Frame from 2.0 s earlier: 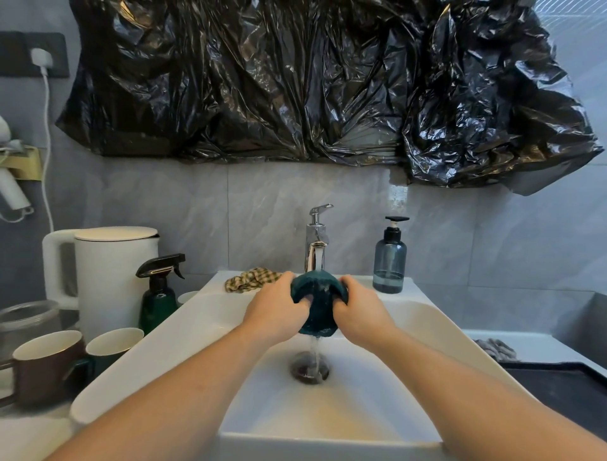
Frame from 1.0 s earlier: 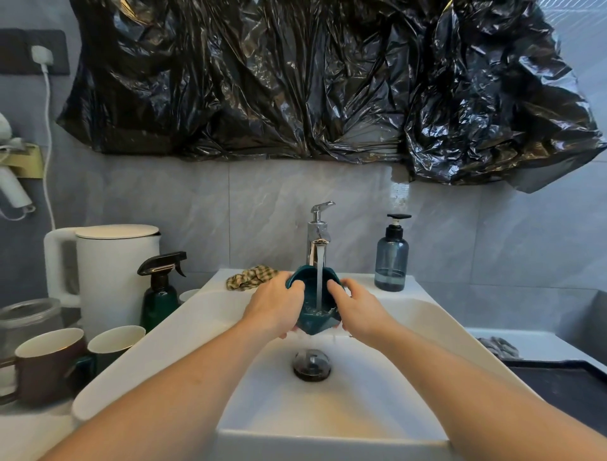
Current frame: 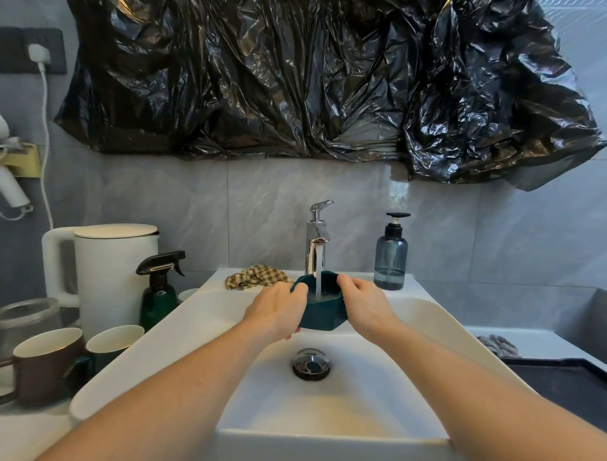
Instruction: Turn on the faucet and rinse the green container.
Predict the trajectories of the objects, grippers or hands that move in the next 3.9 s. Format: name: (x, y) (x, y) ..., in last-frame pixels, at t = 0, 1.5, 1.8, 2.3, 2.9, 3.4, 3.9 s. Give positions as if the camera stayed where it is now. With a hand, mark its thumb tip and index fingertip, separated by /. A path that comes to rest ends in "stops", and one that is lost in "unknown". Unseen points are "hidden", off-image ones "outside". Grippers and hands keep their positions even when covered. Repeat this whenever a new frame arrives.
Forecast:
dark green faceted container: (321, 301) (322, 304) (323, 305) (322, 310) (321, 318) (323, 318) (324, 313)
left hand: (294, 285)/(300, 309) (298, 282)/(303, 307) (300, 281)/(303, 306) (293, 283)/(293, 311) (297, 286)/(295, 314) (306, 300)/(304, 315) (306, 301)/(310, 308)
right hand: (343, 275)/(332, 295) (344, 278)/(334, 304) (343, 278)/(332, 303) (343, 288)/(332, 311) (340, 312)/(332, 330) (340, 302)/(336, 319) (338, 296)/(336, 298)

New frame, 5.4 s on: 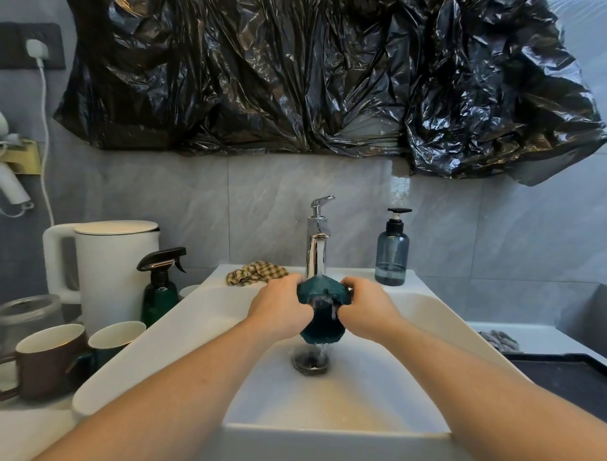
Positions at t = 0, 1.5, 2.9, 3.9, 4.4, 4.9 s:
dark green faceted container: (322, 309) (312, 290) (308, 294) (317, 293) (321, 295) (321, 297)
left hand: (305, 305)/(310, 293) (289, 276)/(289, 276) (285, 286)/(286, 284) (302, 279)/(300, 291) (300, 268)/(306, 284) (304, 257)/(309, 290)
right hand: (346, 311)/(334, 298) (325, 294)/(324, 288) (321, 296)/(327, 290) (334, 280)/(320, 275) (342, 283)/(332, 290) (343, 286)/(332, 303)

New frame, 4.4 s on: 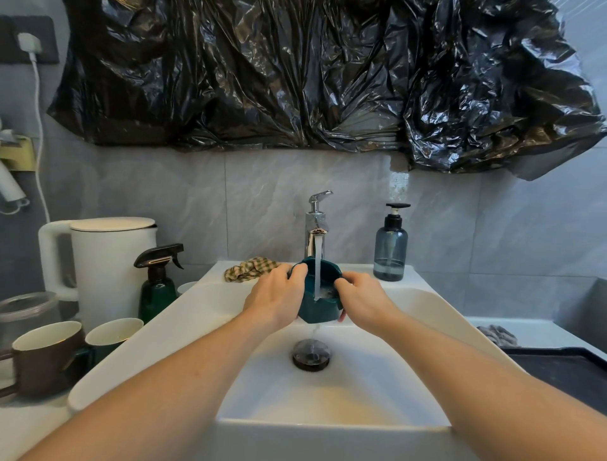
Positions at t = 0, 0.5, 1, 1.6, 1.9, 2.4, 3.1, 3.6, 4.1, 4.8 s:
dark green faceted container: (319, 291) (320, 293) (320, 294) (321, 298) (318, 300) (309, 301) (322, 304) (325, 296) (323, 294) (330, 291)
left hand: (298, 264)/(304, 279) (302, 253)/(308, 286) (297, 253)/(305, 289) (294, 265)/(302, 294) (295, 269)/(302, 302) (285, 272)/(290, 305) (291, 314)/(296, 297) (307, 269)/(311, 272) (309, 292)/(312, 276) (331, 226)/(324, 204)
right hand: (340, 279)/(330, 286) (342, 281)/(330, 299) (342, 283)/(332, 302) (341, 282)/(336, 305) (340, 282)/(337, 305) (331, 286)/(332, 302) (341, 289)/(340, 306) (343, 288)/(339, 289) (346, 299)/(331, 284) (352, 301)/(341, 278)

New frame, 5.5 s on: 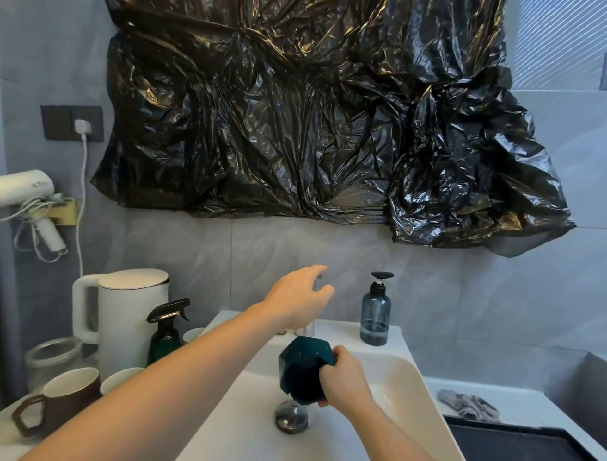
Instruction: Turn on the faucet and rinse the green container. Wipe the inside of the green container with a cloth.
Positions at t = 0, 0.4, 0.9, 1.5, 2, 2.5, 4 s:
dark green faceted container: (305, 369) (308, 351) (272, 356) (221, 327) (218, 331) (260, 379) (272, 400)
checkered cloth: (250, 325) (250, 325) (250, 325) (254, 318) (264, 329) hidden (265, 414)
left hand: (327, 285)/(326, 266) (292, 377)/(288, 323) (261, 365)/(264, 332) (212, 348)/(203, 326) (208, 348)/(197, 328) (256, 364)/(247, 377) (260, 371)/(261, 392)
right hand: (328, 372)/(322, 358) (327, 374)/(320, 345) (274, 375)/(282, 343) (260, 329)/(249, 301) (274, 336)/(265, 334) (364, 380)/(363, 407) (273, 410)/(254, 401)

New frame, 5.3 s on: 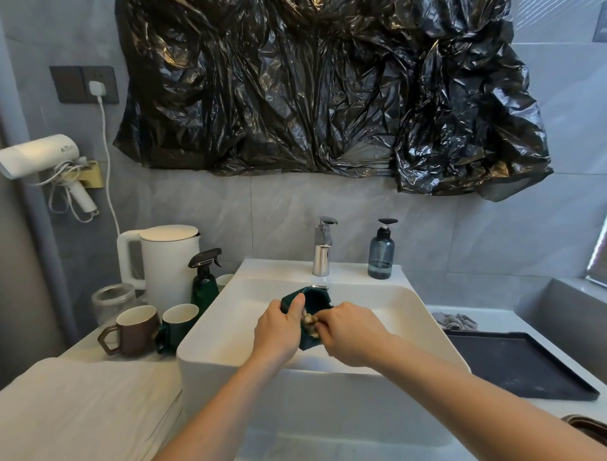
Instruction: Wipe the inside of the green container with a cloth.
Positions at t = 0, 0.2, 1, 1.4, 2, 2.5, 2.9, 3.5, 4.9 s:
checkered cloth: (311, 324) (306, 329) (308, 305) (310, 321) (308, 314) (314, 312) (317, 319) (332, 296) (341, 299)
left hand: (296, 292)/(291, 313) (294, 292)/(289, 312) (293, 290)/(292, 309) (296, 291)/(293, 312) (293, 285)/(294, 309) (297, 291)/(292, 311) (301, 291)/(299, 313) (315, 300)/(300, 310) (311, 290)/(308, 301)
right hand: (317, 319)/(324, 332) (309, 321)/(317, 342) (308, 319)/(298, 325) (322, 322)/(328, 340) (316, 321)/(304, 333) (315, 316)/(303, 310) (322, 323)/(308, 331) (340, 296)/(329, 289) (337, 297)/(328, 300)

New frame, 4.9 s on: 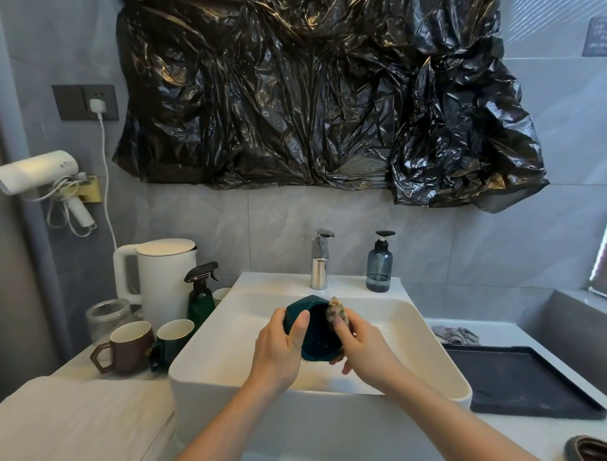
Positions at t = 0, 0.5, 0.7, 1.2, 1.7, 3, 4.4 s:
dark green faceted container: (313, 329) (314, 341) (312, 338) (306, 333) (301, 333) (299, 330) (302, 336)
checkered cloth: (337, 315) (328, 326) (321, 320) (334, 319) (318, 329) (322, 329) (309, 310)
left hand: (306, 306)/(303, 317) (299, 338)/(306, 313) (293, 336)/(305, 313) (288, 333)/(297, 302) (285, 330)/(289, 303) (282, 335)/(290, 301) (281, 335)/(290, 312)
right hand: (332, 313)/(324, 316) (336, 334)/(322, 307) (320, 329)/(315, 297) (333, 343)/(327, 343) (317, 333)/(318, 295) (319, 324)/(306, 312) (316, 319)/(300, 303)

